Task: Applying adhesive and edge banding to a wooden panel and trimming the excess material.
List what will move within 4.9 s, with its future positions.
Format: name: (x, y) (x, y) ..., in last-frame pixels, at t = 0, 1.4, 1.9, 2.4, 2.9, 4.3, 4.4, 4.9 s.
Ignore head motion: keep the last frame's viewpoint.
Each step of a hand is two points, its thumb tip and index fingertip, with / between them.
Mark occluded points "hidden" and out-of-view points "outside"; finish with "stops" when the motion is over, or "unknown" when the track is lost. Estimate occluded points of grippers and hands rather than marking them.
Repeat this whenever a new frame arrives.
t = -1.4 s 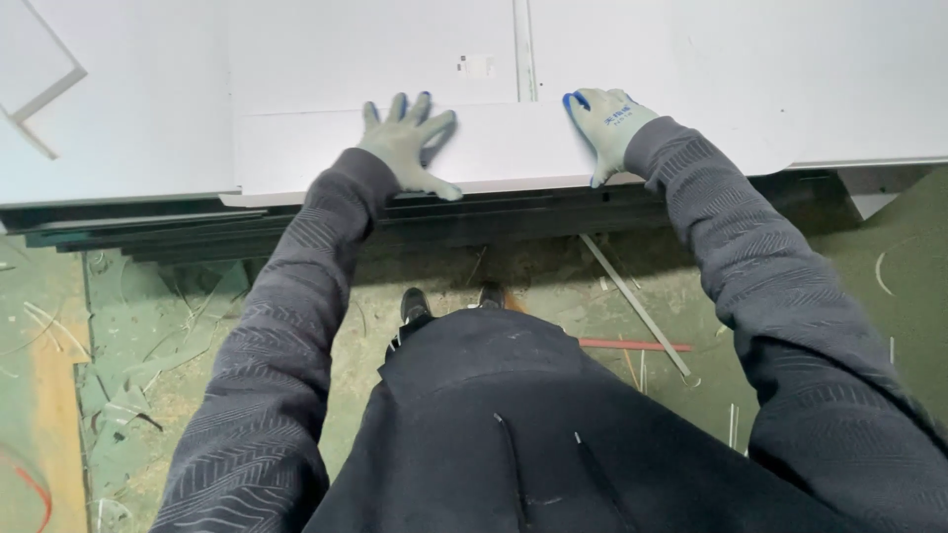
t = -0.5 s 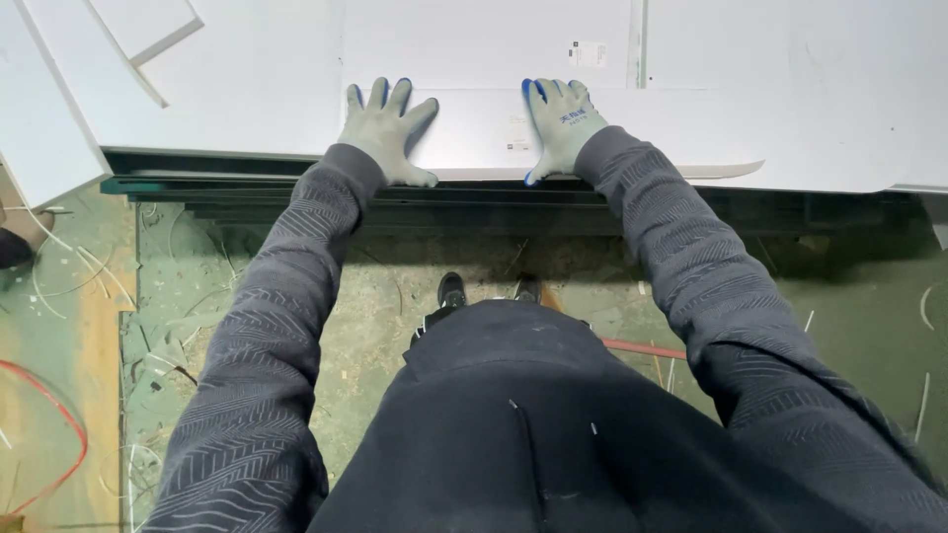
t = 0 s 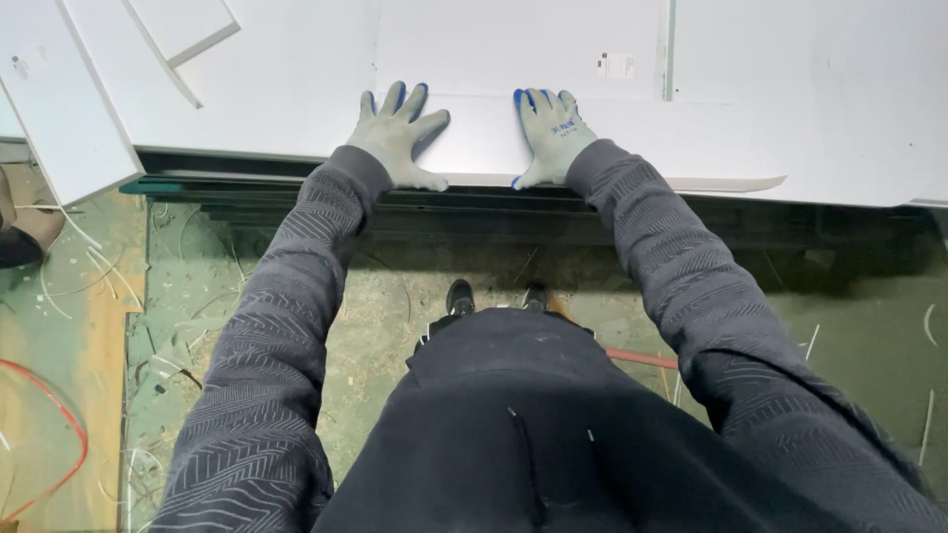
long white panel with edge banding: (545, 141) (553, 145) stops
left hand: (449, 190)/(451, 115) (389, 186)/(417, 116) (380, 165)/(377, 150) (401, 179)/(391, 164) (396, 179)/(384, 168) (427, 180)/(419, 149) (427, 178)/(421, 148) (469, 202)/(459, 139)
right hand: (515, 192)/(522, 94) (441, 190)/(447, 86) (439, 187)/(445, 88) (394, 177)/(406, 86) (399, 184)/(409, 84) (453, 195)/(458, 85) (470, 200)/(471, 85) (519, 196)/(527, 89)

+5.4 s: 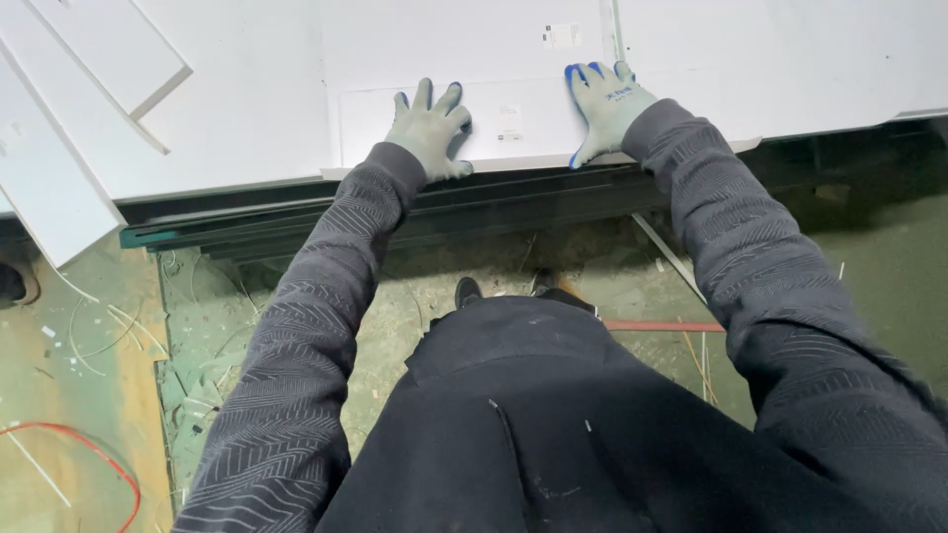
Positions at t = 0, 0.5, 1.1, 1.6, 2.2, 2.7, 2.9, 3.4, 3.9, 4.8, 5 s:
long white panel with edge banding: (518, 124) (522, 119) (527, 116) (527, 110) (519, 115) (527, 107) (526, 108) (521, 113) (536, 111) (531, 118) (530, 119)
left hand: (470, 171)/(466, 128) (532, 158)/(533, 117) (529, 162)/(537, 114) (548, 184)/(557, 131) (565, 167)/(562, 154) (577, 177)/(562, 149) (604, 191)/(563, 147) (607, 159)/(606, 140) (657, 162)/(621, 131) (668, 148)/(657, 112) (669, 148)/(649, 110)
right hand: (568, 169)/(569, 72) (570, 171)/(574, 63) (610, 170)/(621, 63) (604, 167)/(610, 131) (599, 158)/(612, 147) (619, 195)/(651, 105) (649, 168)/(662, 118) (644, 150)/(657, 137) (667, 161)/(714, 88) (673, 132)/(659, 147) (669, 137)/(650, 155)

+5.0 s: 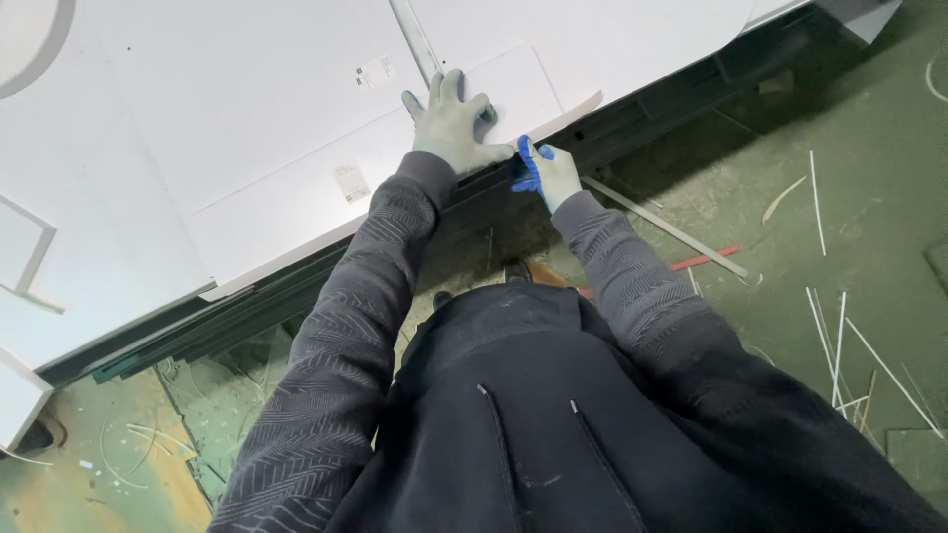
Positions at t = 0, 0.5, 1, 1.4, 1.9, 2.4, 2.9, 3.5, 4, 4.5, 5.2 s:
left hand: (513, 156)/(486, 122) (533, 150)/(539, 87) (547, 151)/(538, 94) (545, 152)/(538, 100) (527, 156)/(534, 101) (489, 173)/(500, 112) (460, 194)/(463, 129) (417, 206)/(414, 142) (400, 217)/(393, 153) (364, 226)/(351, 167) (331, 246)/(316, 183)
right hand: (521, 137)/(518, 155) (553, 127)/(551, 143) (558, 123)/(554, 139) (574, 114)/(554, 137) (572, 117)/(551, 139) (558, 122)/(550, 141) (527, 133)/(517, 154) (459, 164)/(455, 187) (437, 168)/(431, 192) (397, 197)/(399, 214) (370, 214)/(374, 222)

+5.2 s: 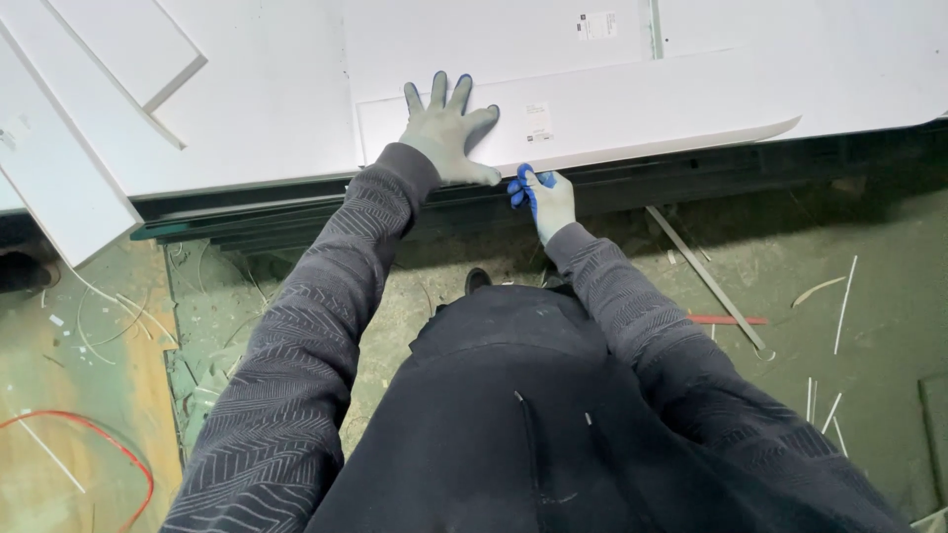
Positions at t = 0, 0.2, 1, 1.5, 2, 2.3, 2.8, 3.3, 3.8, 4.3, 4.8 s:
long white panel with edge banding: (551, 116) (553, 118) (556, 113) (554, 116) (555, 107) (555, 108) (560, 106) (564, 101) (560, 104) (554, 107) (533, 118)
left hand: (495, 180)/(496, 114) (492, 182)/(496, 121) (453, 187)/(465, 122) (404, 186)/(415, 123) (394, 188)/(417, 120) (395, 186)/(416, 121) (380, 165)/(368, 150) (391, 166)/(383, 147) (384, 167)/(380, 146) (372, 179)/(333, 172) (417, 157)/(404, 186)
right hand: (521, 164)/(517, 174) (521, 165)/(517, 174) (490, 166)/(484, 178) (479, 158)/(468, 173) (455, 157)/(449, 174) (456, 155)/(450, 175) (445, 153)/(436, 175) (447, 151)/(440, 176) (447, 154)/(439, 176) (578, 190)/(551, 200) (674, 162)/(659, 163)

